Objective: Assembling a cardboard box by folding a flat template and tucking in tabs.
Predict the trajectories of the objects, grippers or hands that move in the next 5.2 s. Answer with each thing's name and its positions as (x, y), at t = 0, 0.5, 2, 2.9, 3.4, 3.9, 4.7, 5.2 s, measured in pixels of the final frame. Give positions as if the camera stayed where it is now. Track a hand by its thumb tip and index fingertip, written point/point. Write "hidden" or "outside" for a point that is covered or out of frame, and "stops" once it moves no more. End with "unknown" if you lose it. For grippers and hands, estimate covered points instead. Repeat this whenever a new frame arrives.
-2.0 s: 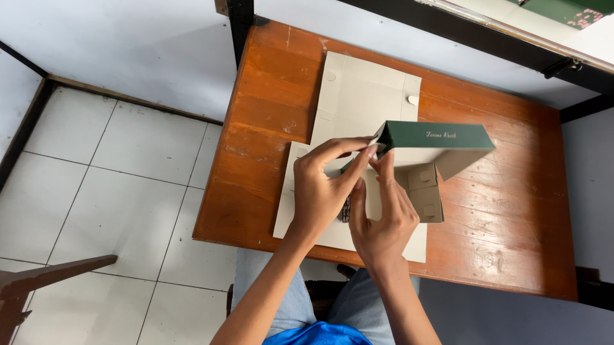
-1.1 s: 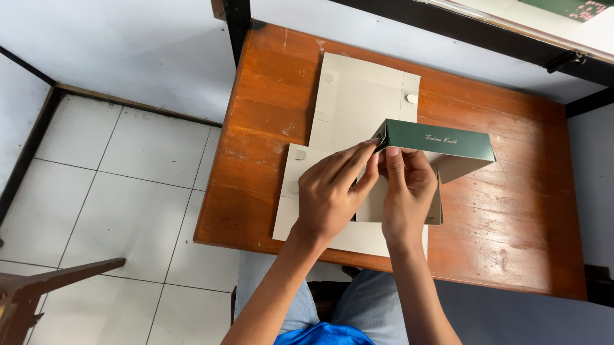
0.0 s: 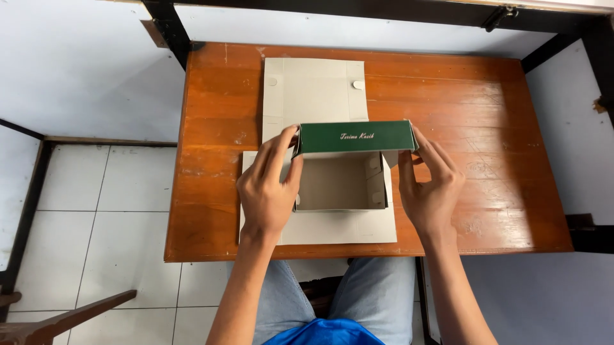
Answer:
green printed cardboard box: (345, 168) (350, 166) (345, 155) (338, 172) (342, 176) (340, 178) (343, 182) outside
left hand: (295, 147)/(296, 129) (299, 139)/(305, 123) (295, 143)/(302, 110) (309, 196)/(310, 167) (308, 201)/(273, 160) (306, 203)/(294, 169) (312, 204)/(304, 170) outside
right hand: (408, 149)/(409, 124) (415, 139)/(408, 142) (414, 148)/(396, 140) (373, 197)/(376, 161) (360, 198)/(383, 156) (369, 198)/(387, 158) (368, 201)/(374, 167) (468, 37)/(473, 7)

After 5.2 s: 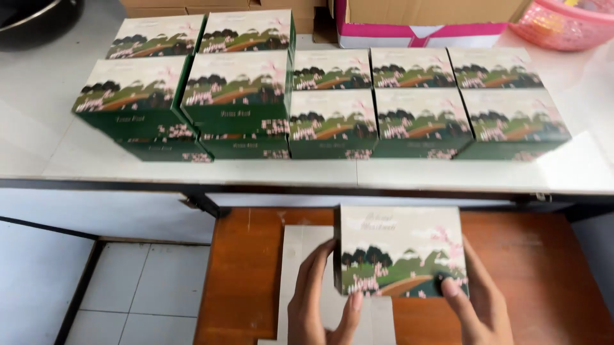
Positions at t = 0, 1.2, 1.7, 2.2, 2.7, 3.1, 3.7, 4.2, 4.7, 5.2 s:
green printed cardboard box: (401, 251) (357, 7) hidden hidden hidden hidden hidden hidden hidden hidden
die-cut cardboard box template: (333, 278) (333, 278) (333, 278) (333, 278) (333, 278) (333, 278) (340, 284) (342, 284) (340, 292) (338, 297)
left hand: (353, 288)/(330, 240) (281, 309)/(274, 287) outside/(268, 307) outside/(274, 333) outside outside outside outside/(353, 343) outside/(296, 344) outside
right hand: (443, 281)/(453, 233) (420, 39)/(428, 21) (420, 308)/(421, 282) outside/(421, 323) outside outside outside outside outside outside

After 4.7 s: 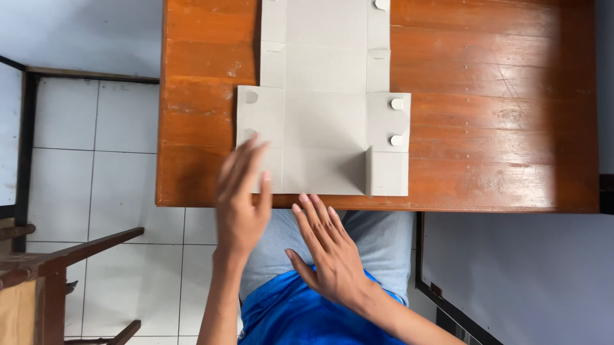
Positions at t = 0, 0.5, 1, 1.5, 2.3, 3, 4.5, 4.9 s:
die-cut cardboard box template: (325, 92) (323, 94) (323, 93) (322, 94) (324, 91) (343, 86) (330, 67) (327, 75)
left hand: (266, 174)/(266, 148) (266, 202)/(236, 170) (246, 192)/(233, 169) (295, 208)/(285, 176) (306, 216)/(309, 192) (292, 178)/(301, 168) (334, 112)/(316, 98) (323, 121)/(340, 96)
right hand: (287, 250)/(298, 206) (288, 227)/(299, 182) (288, 225)/(299, 181) (297, 222)/(300, 183) (260, 201)/(280, 159) (364, 196)/(359, 176) (358, 142)/(345, 120) (360, 122)/(357, 96)

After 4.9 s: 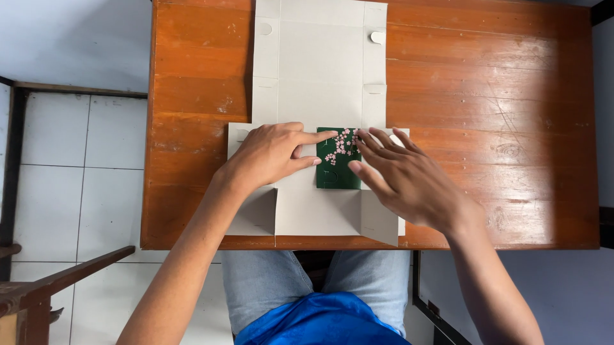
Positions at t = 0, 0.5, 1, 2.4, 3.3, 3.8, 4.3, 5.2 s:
die-cut cardboard box template: (319, 121) (315, 125) (312, 129) (317, 129) (319, 131) (320, 135) stops
left hand: (317, 161)/(334, 134) (320, 172)/(333, 136) (314, 172)/(325, 136) (283, 167)/(292, 144) (281, 164)/(305, 142) (232, 172)/(251, 157) (222, 208)/(246, 167) (275, 226)/(263, 185)
right hand: (354, 171)/(352, 138) (337, 214)/(354, 176) (332, 229)/(353, 197) (289, 241)/(273, 209) (370, 231)/(358, 209) (415, 190)/(398, 177) (416, 201)/(397, 179) (363, 232)/(387, 205)

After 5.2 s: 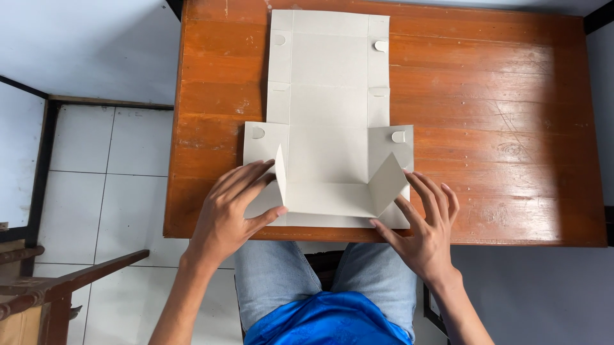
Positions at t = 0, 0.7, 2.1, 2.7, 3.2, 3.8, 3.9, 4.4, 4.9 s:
die-cut cardboard box template: (328, 126) (338, 111) (357, 100) (357, 99) (356, 101) stops
left hand: (286, 210)/(276, 173) (347, 191)/(357, 137) (365, 171)/(394, 151) (364, 160)/(397, 152) (373, 165)/(377, 165) (374, 168)/(382, 168) (375, 168)/(383, 167) (370, 169)/(380, 166) (367, 168)/(379, 168)
right hand: (369, 220)/(391, 194) (373, 180)/(383, 168) (401, 161)/(393, 169) (395, 164)/(397, 178) (393, 163)/(394, 178) (391, 166)/(394, 180) (391, 165)/(395, 180) (388, 164)/(394, 181) (385, 163)/(391, 181)

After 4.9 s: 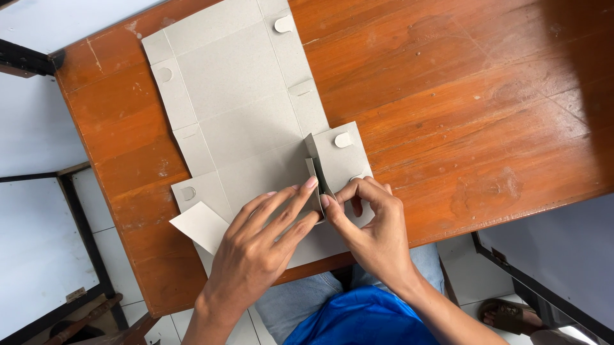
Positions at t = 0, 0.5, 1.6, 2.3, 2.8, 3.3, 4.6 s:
die-cut cardboard box template: (253, 140) (250, 142) (241, 161) (201, 205) (200, 193) (192, 189) (179, 188)
left hand: (300, 215)/(314, 211) (301, 216)/(313, 210) (172, 281)/(165, 260) (175, 265)/(164, 248) (193, 252)/(210, 245) (203, 244)/(212, 247) (191, 250)/(198, 258)
right hand: (323, 198)/(337, 218) (323, 219)/(321, 202) (320, 201)/(361, 220) (217, 276)/(196, 252) (218, 263)/(196, 242) (214, 263)/(191, 245) (201, 261)/(179, 250)

